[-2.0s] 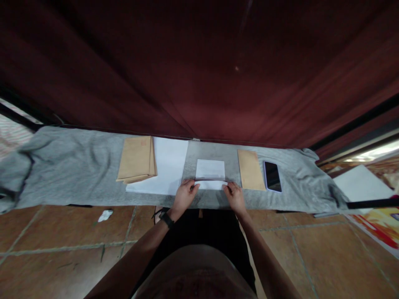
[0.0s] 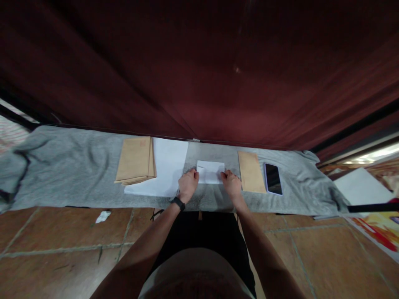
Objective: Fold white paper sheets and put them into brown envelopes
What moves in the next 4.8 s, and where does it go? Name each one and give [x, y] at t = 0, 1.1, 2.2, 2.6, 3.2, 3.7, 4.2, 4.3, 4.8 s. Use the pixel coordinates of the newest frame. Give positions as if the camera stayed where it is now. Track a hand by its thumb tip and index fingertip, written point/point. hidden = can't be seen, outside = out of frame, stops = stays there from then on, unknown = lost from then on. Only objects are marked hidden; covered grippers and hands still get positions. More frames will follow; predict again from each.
left hand: [197, 174]/[195, 176] [198, 167]/[195, 168] [198, 167]/[195, 165] [212, 182]/[213, 172] [212, 186]/[214, 173] [211, 184]/[211, 172] [211, 180]/[210, 169] [212, 177]/[212, 167] [207, 176]/[205, 165]
right hand: [222, 174]/[225, 177] [223, 168]/[226, 169] [214, 178]/[215, 169] [214, 178]/[215, 169] [208, 179]/[208, 169] [212, 181]/[215, 170] [217, 181]/[219, 170] stops

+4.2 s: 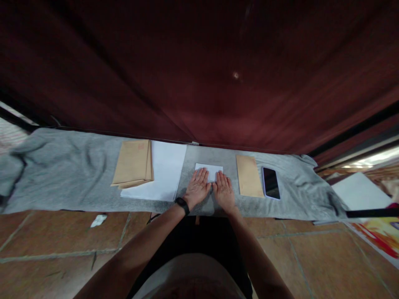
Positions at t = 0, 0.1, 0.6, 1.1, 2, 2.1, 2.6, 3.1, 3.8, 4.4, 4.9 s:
left hand: [209, 184]/[208, 173] [209, 181]/[209, 171] [205, 179]/[203, 168] [204, 179]/[202, 168] [204, 184]/[205, 173] [205, 183]/[205, 173] [204, 184]/[205, 173] [204, 184]/[203, 173] [205, 184]/[204, 173] [202, 181]/[197, 167] [190, 177]/[191, 167]
right hand: [214, 185]/[217, 174] [215, 184]/[217, 174] [215, 182]/[218, 173] [210, 180]/[212, 170] [213, 180]/[216, 170] [213, 180]/[217, 170] [214, 180]/[216, 170] [216, 178]/[216, 170] [213, 170]/[213, 166] [215, 165]/[214, 165] [220, 181]/[215, 179]

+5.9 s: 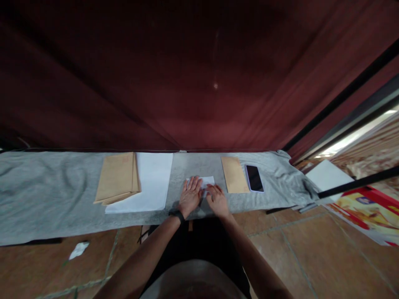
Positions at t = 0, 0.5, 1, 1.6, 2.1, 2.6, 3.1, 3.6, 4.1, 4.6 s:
left hand: [201, 191]/[201, 181] [200, 191]/[200, 180] [196, 192]/[192, 180] [196, 198]/[194, 186] [196, 199]/[195, 187] unknown
right hand: [208, 194]/[204, 191] [202, 188]/[204, 179] [206, 188]/[210, 178] [208, 188]/[211, 178] [201, 193]/[201, 182] [204, 193]/[205, 182] [206, 205]/[204, 192] [203, 209]/[203, 194] [201, 194]/[200, 184] [204, 187]/[204, 178]

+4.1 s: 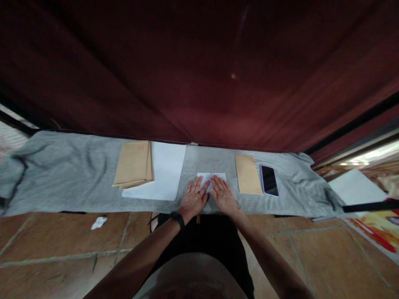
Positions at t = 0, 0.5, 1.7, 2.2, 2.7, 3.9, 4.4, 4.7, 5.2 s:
folded white paper sheet: [211, 180] [210, 182] [210, 183] [213, 183] [210, 171] [209, 190] stops
left hand: [207, 195]/[208, 183] [207, 195]/[209, 183] [205, 187]/[202, 175] [205, 188]/[203, 175] [197, 172]/[200, 171] [197, 203]/[203, 191] [209, 200]/[209, 187] [212, 201]/[208, 186] [205, 202]/[201, 186]
right hand: [212, 190]/[211, 180] [215, 183]/[215, 174] [217, 183]/[217, 174] [221, 175]/[217, 174] [225, 171]/[221, 172] [217, 194]/[219, 182] [220, 193]/[223, 182] [220, 194]/[223, 182] [224, 194]/[226, 185]

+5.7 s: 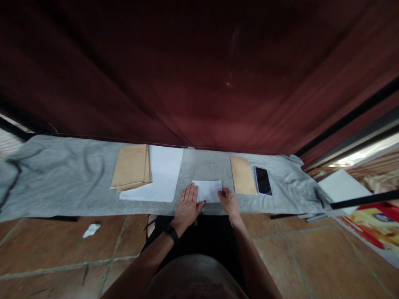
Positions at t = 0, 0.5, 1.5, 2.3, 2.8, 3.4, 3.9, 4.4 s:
folded white paper sheet: [208, 191] [208, 188] [204, 189] [206, 189] [205, 190] [206, 190] [212, 183] [212, 183]
brown envelope: [130, 165] [130, 165] [130, 165] [131, 165] [131, 167] [176, 151] [218, 171] [213, 164]
left hand: [202, 202]/[199, 186] [195, 192]/[191, 181] [195, 187]/[195, 191] [135, 176]/[125, 167] [127, 177]/[110, 170] [159, 172]/[163, 170] [199, 184]/[200, 183] [195, 180]/[197, 179]
right hand: [220, 192]/[219, 192] [219, 191]/[219, 194] [216, 190]/[215, 191] [220, 188]/[221, 191] [220, 189]/[221, 190] [220, 189]/[223, 184] [206, 186]/[204, 184] unknown

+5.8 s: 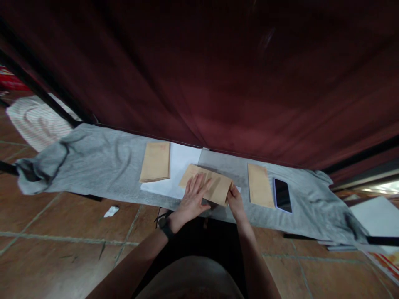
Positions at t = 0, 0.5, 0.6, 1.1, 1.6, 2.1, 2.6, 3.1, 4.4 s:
folded white paper sheet: [238, 189] [238, 189] [238, 189] [238, 189] [238, 189] [238, 189] [238, 189] [238, 189] [256, 189]
brown envelope: [207, 184] [205, 193] [206, 193] [206, 191] [206, 194] [205, 196] [205, 196] [206, 192] [201, 189]
left hand: [209, 206]/[210, 183] [208, 214]/[217, 182] [209, 212]/[217, 182] [209, 207]/[216, 180] [210, 210]/[217, 183] [209, 213]/[219, 188] [203, 212]/[214, 185] [203, 206]/[212, 180] [200, 201]/[204, 177]
right hand: [225, 190]/[223, 184] [225, 194]/[220, 189] [225, 195]/[221, 190] [235, 193]/[233, 191] [226, 202]/[223, 200] [220, 207]/[219, 202] [219, 198]/[218, 196] [234, 196]/[229, 194] [260, 198]/[257, 195]

